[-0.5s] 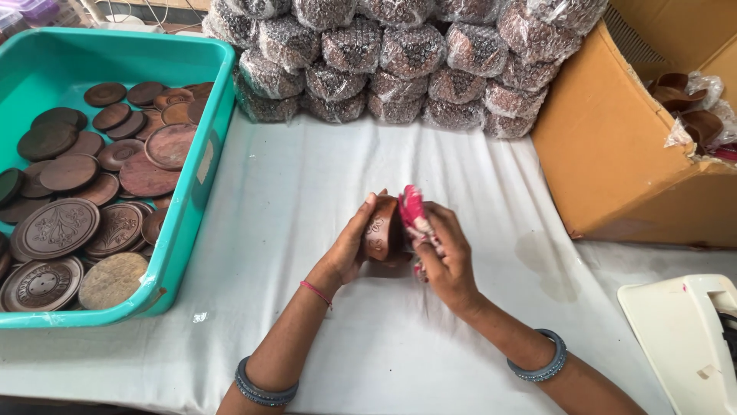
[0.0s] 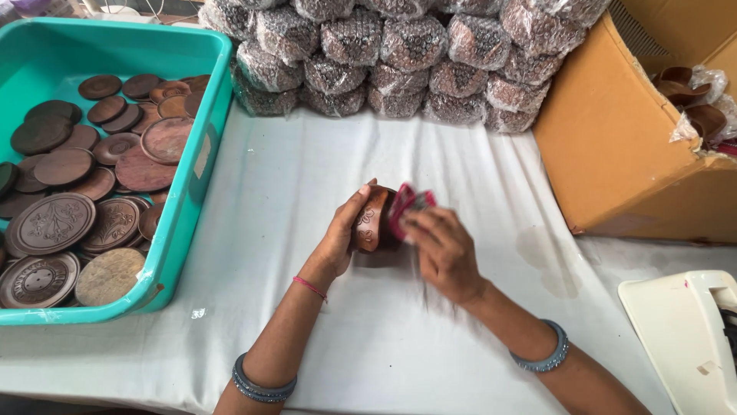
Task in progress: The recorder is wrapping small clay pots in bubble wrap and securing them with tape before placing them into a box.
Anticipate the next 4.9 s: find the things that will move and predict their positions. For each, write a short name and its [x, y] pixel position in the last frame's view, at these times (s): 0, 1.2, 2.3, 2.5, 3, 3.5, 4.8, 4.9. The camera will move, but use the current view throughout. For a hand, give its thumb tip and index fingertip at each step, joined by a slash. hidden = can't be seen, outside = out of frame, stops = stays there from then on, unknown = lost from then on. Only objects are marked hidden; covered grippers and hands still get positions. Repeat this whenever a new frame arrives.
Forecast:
carved brown wooden holder: [375, 220] [378, 207] [371, 201] [379, 206] [372, 203] [373, 205] [398, 221] [407, 206]
pink and white cloth: [408, 211] [425, 230] [407, 204] [416, 204] [408, 199] [406, 205] [427, 253] [429, 252]
left hand: [365, 187]/[378, 183] [345, 182]/[370, 171] [342, 186]/[358, 187] [352, 194]/[368, 190] [348, 199]/[364, 189] [350, 201]/[367, 189] [380, 201]/[360, 172] [398, 218]/[368, 174]
right hand: [421, 239]/[401, 226] [423, 225]/[419, 194] [403, 240]/[393, 215] [416, 223]/[410, 196] [407, 241]/[393, 218] [404, 248]/[387, 229] [420, 215]/[414, 197] [428, 210]/[422, 196]

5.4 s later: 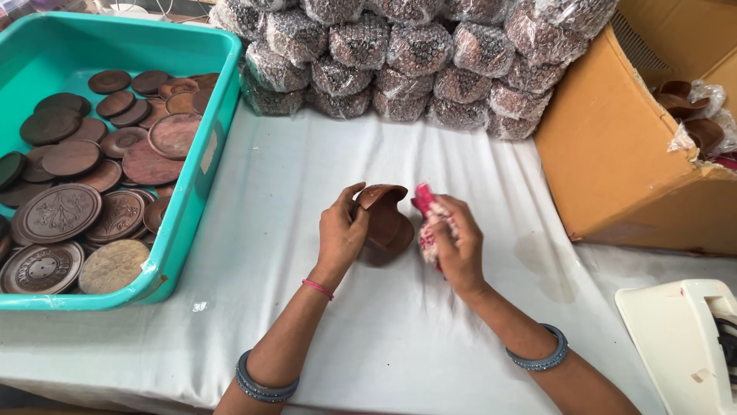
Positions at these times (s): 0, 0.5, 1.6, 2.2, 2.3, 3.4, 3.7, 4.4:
carved brown wooden holder: [383, 219] [410, 209] [398, 205] [410, 215] [414, 215] [389, 207] [388, 210] [395, 223]
pink and white cloth: [428, 219] [415, 250] [434, 193] [446, 199] [449, 202] [424, 231] [431, 225] [418, 206]
left hand: [362, 207]/[362, 185] [410, 227]/[389, 185] [409, 218]/[382, 190] [420, 235]/[393, 195] [422, 236]/[395, 195] [381, 203]/[367, 177] [361, 188]/[362, 180] [380, 201]/[379, 186]
right hand: [435, 217]/[433, 200] [399, 251]/[397, 234] [440, 223]/[421, 202] [428, 232]/[418, 219] [423, 234]/[416, 221] [432, 238]/[417, 226] [437, 228]/[425, 201] [434, 226]/[415, 204]

